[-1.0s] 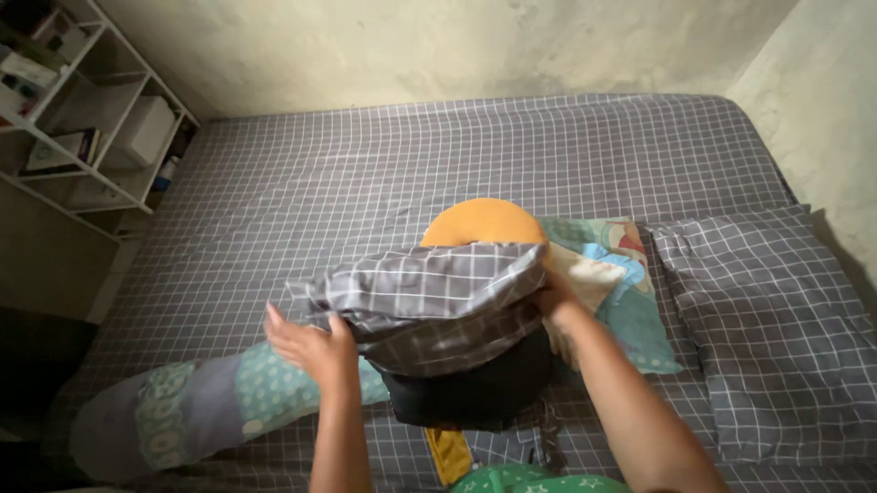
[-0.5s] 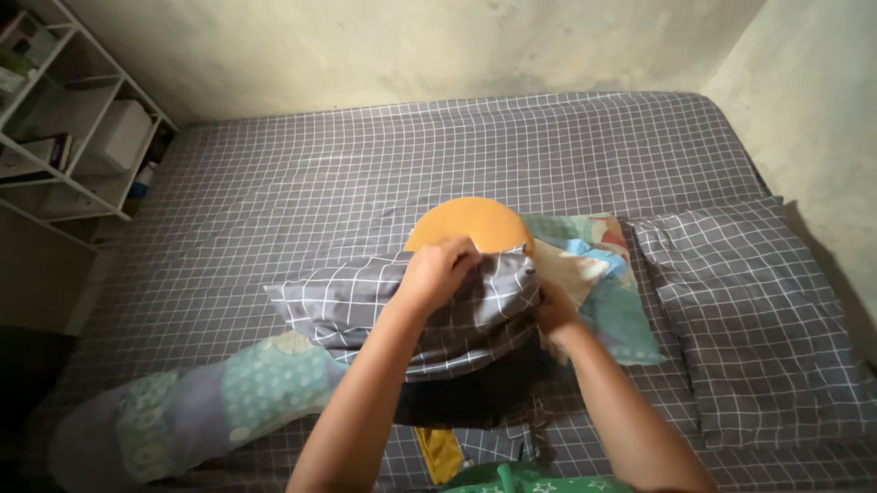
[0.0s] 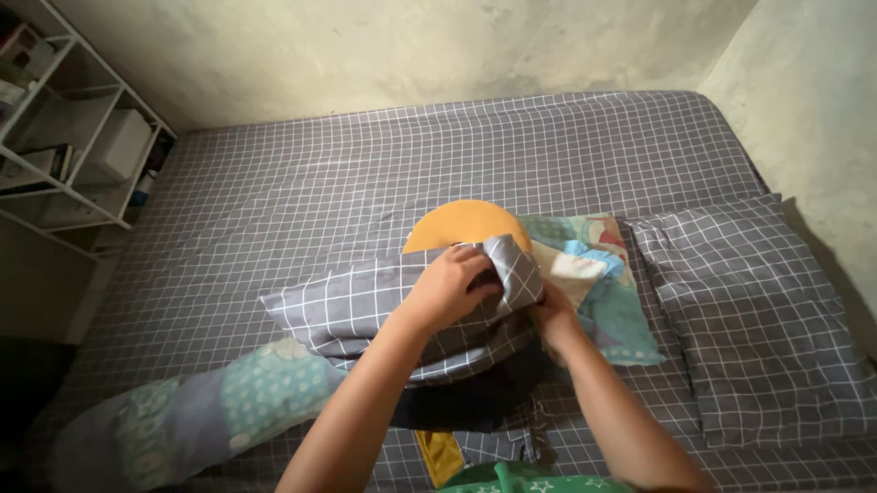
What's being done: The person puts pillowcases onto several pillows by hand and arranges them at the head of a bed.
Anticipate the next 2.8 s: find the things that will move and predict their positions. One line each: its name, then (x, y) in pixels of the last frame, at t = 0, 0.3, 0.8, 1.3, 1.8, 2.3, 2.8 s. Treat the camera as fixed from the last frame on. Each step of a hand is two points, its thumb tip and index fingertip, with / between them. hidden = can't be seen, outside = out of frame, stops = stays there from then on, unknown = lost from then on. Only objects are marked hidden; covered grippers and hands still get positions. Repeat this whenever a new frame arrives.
gray checked pillowcase: (414, 310) (409, 312) (402, 315) (403, 307) (411, 316) (431, 327) (436, 297)
left hand: (492, 291)/(488, 270) (473, 280)/(468, 269) (467, 291)/(467, 285) (447, 285)/(462, 265) (474, 284)/(484, 263) (478, 305)/(479, 290) (419, 261)/(405, 244)
right hand: (522, 309)/(515, 289) (517, 305)/(523, 289) (508, 345)/(506, 303) (504, 305)/(493, 290) (510, 327)/(501, 296) (542, 329)/(535, 321) (530, 286)/(529, 286)

